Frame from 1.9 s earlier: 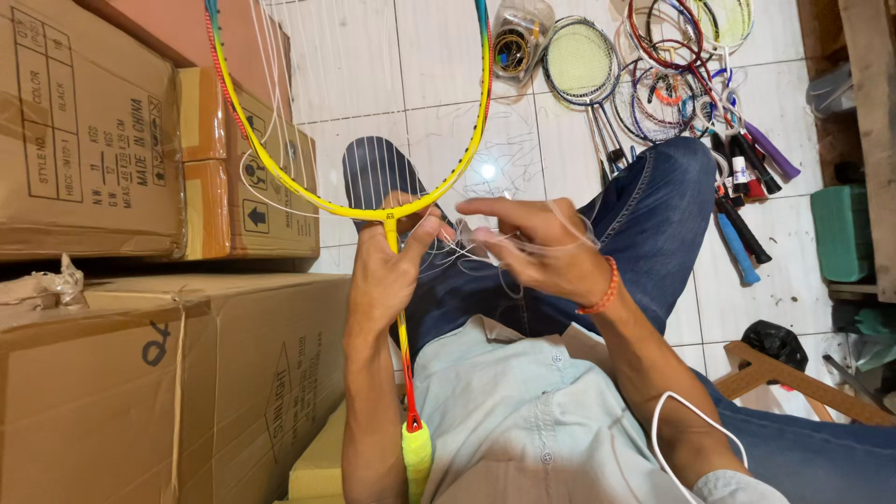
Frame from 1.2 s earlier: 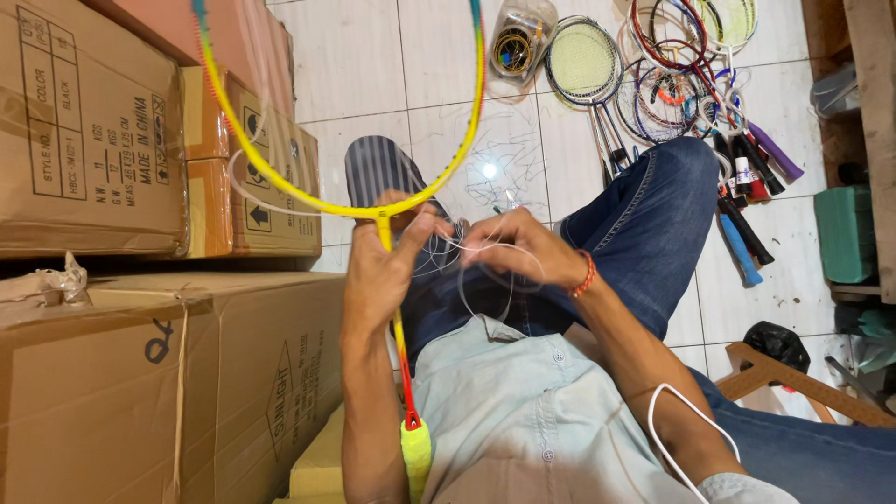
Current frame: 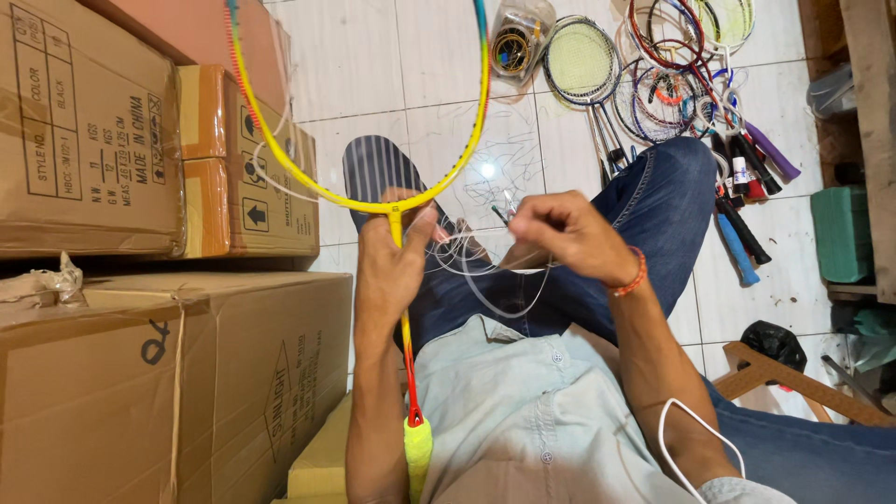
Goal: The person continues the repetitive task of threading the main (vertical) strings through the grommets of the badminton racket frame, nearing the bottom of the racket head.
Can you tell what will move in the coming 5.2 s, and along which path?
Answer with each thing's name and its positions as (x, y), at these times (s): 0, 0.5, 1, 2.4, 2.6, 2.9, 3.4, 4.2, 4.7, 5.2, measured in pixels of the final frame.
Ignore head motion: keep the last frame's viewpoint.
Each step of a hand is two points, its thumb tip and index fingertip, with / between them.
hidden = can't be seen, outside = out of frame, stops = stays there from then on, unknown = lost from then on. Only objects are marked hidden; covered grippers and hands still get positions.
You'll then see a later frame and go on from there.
yellow badminton racket with neon grip: (395, 209) (349, 211) (384, 205) (405, 207) (407, 206) (397, 205) (325, 214) (397, 205) (293, 222) (405, 201)
white racket string: (476, 259) (435, 237) (437, 237) (451, 226) (453, 219) (450, 227) (415, 229) (449, 233) (403, 218) (467, 240)
left hand: (431, 213)/(436, 206) (390, 206)/(404, 200) (422, 209)/(426, 200) (439, 209)/(441, 199) (444, 210)/(445, 200) (443, 211)/(437, 202) (373, 209)/(371, 202) (442, 206)/(434, 197) (337, 210)/(346, 209) (445, 205)/(446, 196)
right hand: (508, 225)/(511, 242) (617, 129)/(603, 146) (460, 244)/(455, 231) (461, 224)/(452, 209) (464, 221)/(462, 204) (471, 218)/(471, 218) (591, 170)/(581, 143) (451, 219)/(436, 218) (687, 131)/(685, 133) (481, 229)/(478, 223)

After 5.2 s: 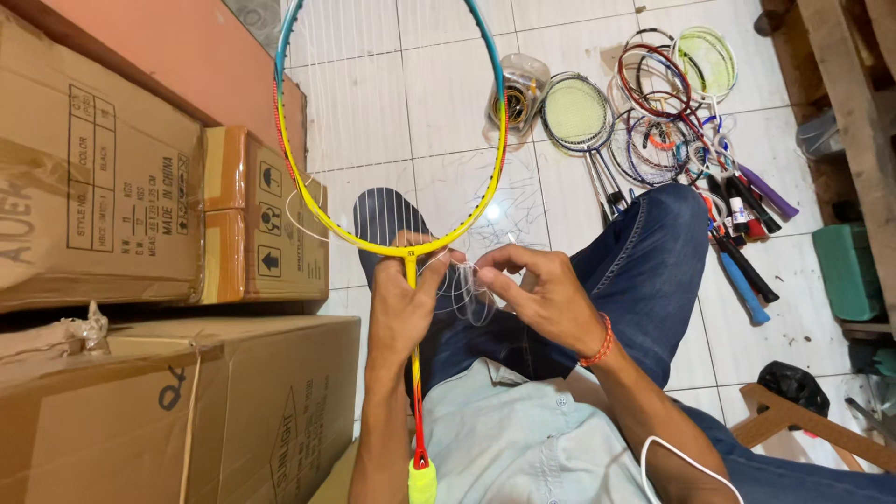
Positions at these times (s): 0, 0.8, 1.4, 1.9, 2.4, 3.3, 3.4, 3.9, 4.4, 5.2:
yellow badminton racket with neon grip: (409, 252) (372, 239) (369, 228) (347, 214) (327, 233) (353, 220) (348, 223) (337, 222) (411, 224) (368, 222)
white racket string: (466, 287) (429, 273) (429, 257) (424, 243) (433, 233) (442, 247) (436, 248) (427, 239) (458, 257) (443, 248)
left hand: (446, 255)/(446, 247) (408, 245)/(405, 234) (405, 230)/(405, 219) (385, 216)/(383, 203) (375, 227)/(371, 218) (391, 224)/(395, 212) (382, 226)/(386, 214) (375, 226)/(380, 211) (441, 230)/(446, 221) (403, 226)/(404, 217)
right hand: (479, 277)/(476, 271) (518, 276)/(513, 215) (519, 254)/(525, 262) (541, 249)/(544, 257) (545, 252)/(544, 247) (555, 219)/(553, 231) (567, 242)/(567, 251) (581, 234)/(579, 236) (501, 249)/(480, 230) (536, 247)/(518, 242)

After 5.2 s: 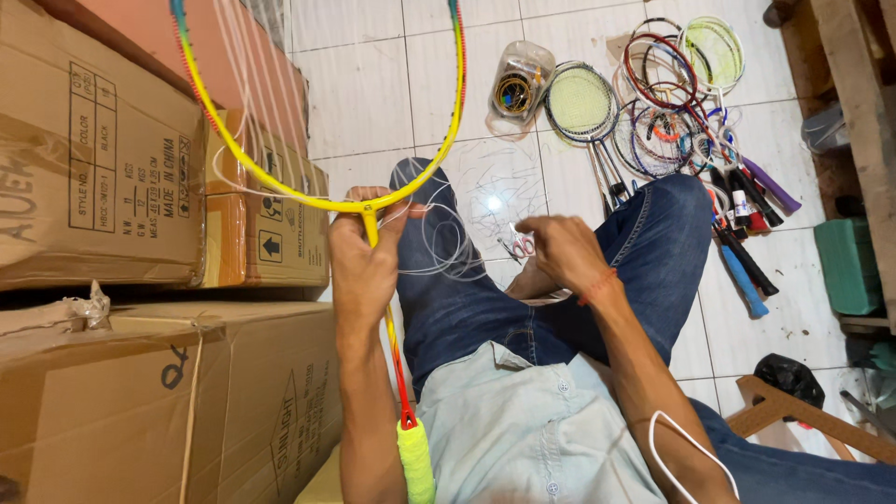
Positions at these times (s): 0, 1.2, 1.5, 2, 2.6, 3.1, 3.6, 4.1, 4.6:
yellow badminton racket with neon grip: (367, 207) (410, 212) (404, 218) (423, 218) (435, 228) (384, 217) (472, 224) (507, 218) (604, 173)
white racket string: (442, 235) (453, 256) (447, 249) (472, 245) (479, 260) (441, 248) (506, 252) (492, 275) (577, 250)
left hand: (403, 211)/(403, 203) (437, 221)/(455, 223) (428, 218)/(448, 244) (450, 221)/(471, 231) (480, 269)/(471, 256) (396, 210)/(426, 223) (471, 219)/(507, 238) (350, 199)/(377, 199) (331, 258)/(312, 262)
right hand: (536, 236)/(518, 230) (502, 203)/(527, 242) (554, 174)/(567, 211) (497, 236)/(471, 227) (499, 233)/(503, 238) (632, 173)/(623, 185) (551, 199)/(517, 191) (568, 200)/(542, 209) (675, 172)/(643, 175)

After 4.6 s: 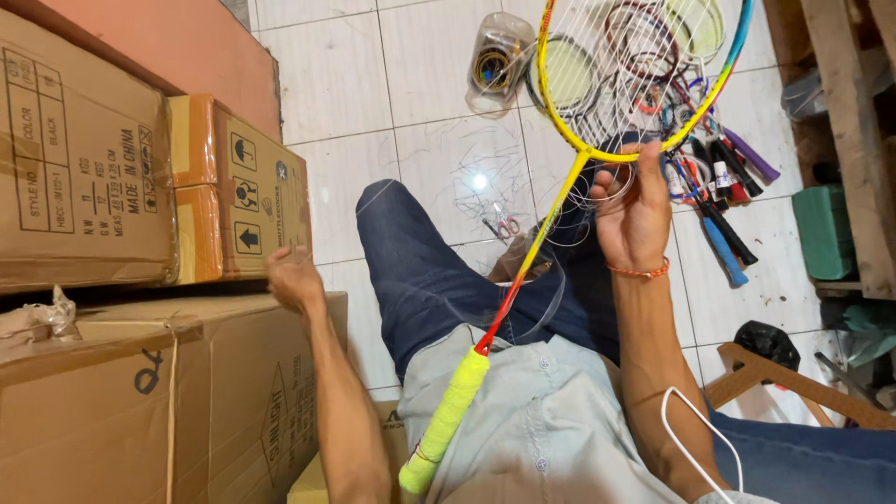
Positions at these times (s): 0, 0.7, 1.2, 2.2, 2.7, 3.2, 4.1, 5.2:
yellow badminton racket with neon grip: (585, 151) (528, 167) (513, 173) (462, 196) (464, 198) (426, 189) (370, 195) (406, 197)
white racket string: (560, 231) (441, 271) (544, 205) (504, 209) (508, 217) (474, 250) (435, 248) (446, 249)
left hand: (310, 246)/(290, 252) (400, 248)/(423, 193) (516, 174)/(526, 198) (482, 204)/(485, 173) (484, 202)/(495, 229) (447, 195)/(473, 196) (416, 215)/(417, 210) (447, 222)/(445, 218)
right hand: (657, 149)/(625, 152) (602, 155)/(571, 161) (582, 158)/(553, 166) (533, 198)/(517, 181) (519, 198)/(522, 168) (480, 255)/(480, 233) (593, 175)/(597, 182) (460, 245)/(450, 222)

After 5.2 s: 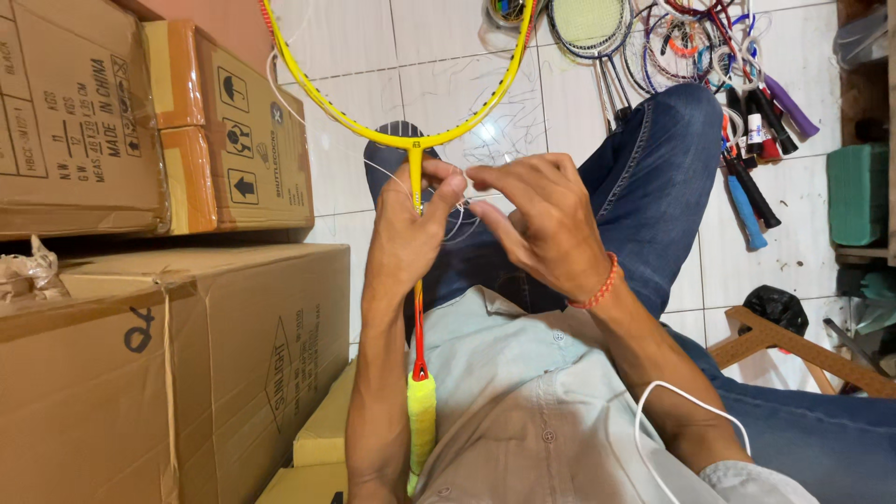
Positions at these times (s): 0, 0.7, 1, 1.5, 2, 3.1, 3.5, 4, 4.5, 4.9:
yellow badminton racket with neon grip: (414, 144) (406, 144) (322, 146) (327, 150) (382, 143) (410, 145) (317, 151) (375, 144) (394, 144) (300, 153)
white racket string: (459, 207) (457, 207) (420, 203) (421, 208) (445, 215) (450, 220) (403, 175) (437, 206) (450, 216) (412, 192)
left hand: (461, 176)/(459, 171) (451, 177)/(447, 171) (381, 173)/(378, 165) (381, 176)/(378, 169) (436, 183)/(430, 175) (454, 180)/(450, 178) (375, 179)/(369, 186) (429, 179)/(425, 174) (443, 180)/(442, 179) (358, 176)/(355, 171)
right hand: (476, 204)/(465, 176) (470, 201)/(456, 179) (636, 129)/(631, 130) (630, 109)/(625, 113) (536, 174)/(517, 171) (466, 195)/(464, 195) (642, 107)/(644, 83) (503, 164)/(493, 154) (460, 195)/(440, 172) (626, 122)/(626, 125)

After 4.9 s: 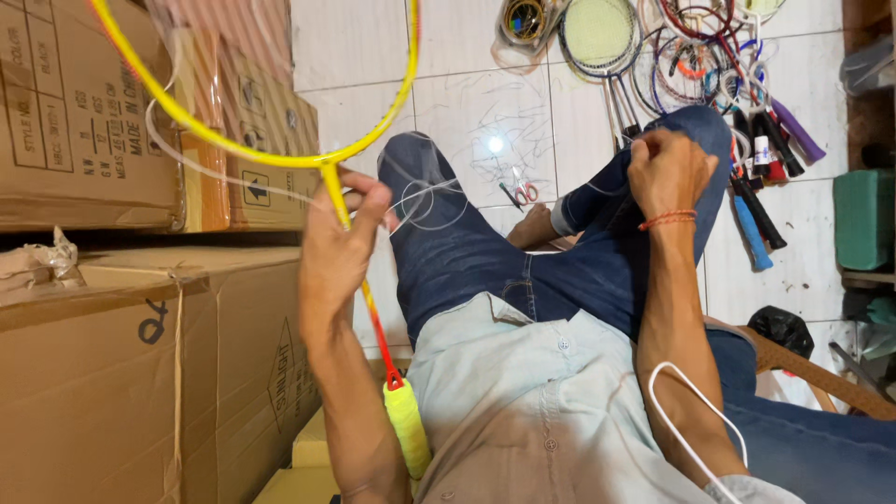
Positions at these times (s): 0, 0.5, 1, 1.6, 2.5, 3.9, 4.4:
yellow badminton racket with neon grip: (326, 161) (413, 155) (390, 154) (392, 151) (413, 150) (386, 150) (413, 146)
white racket string: (427, 203) (468, 227) (468, 210) (467, 223) (459, 223) (467, 227) (456, 196)
left hand: (380, 185)/(376, 180) (454, 190)/(450, 188) (437, 189)/(434, 186) (446, 175)/(451, 159) (468, 191)/(467, 181) (433, 179)/(442, 147) (433, 154)/(478, 156)
right hand: (637, 144)/(636, 147) (497, 207)/(469, 212) (543, 190)/(537, 197) (538, 252)/(537, 267) (540, 226)/(507, 182) (497, 208)/(506, 234) (630, 131)/(578, 139)

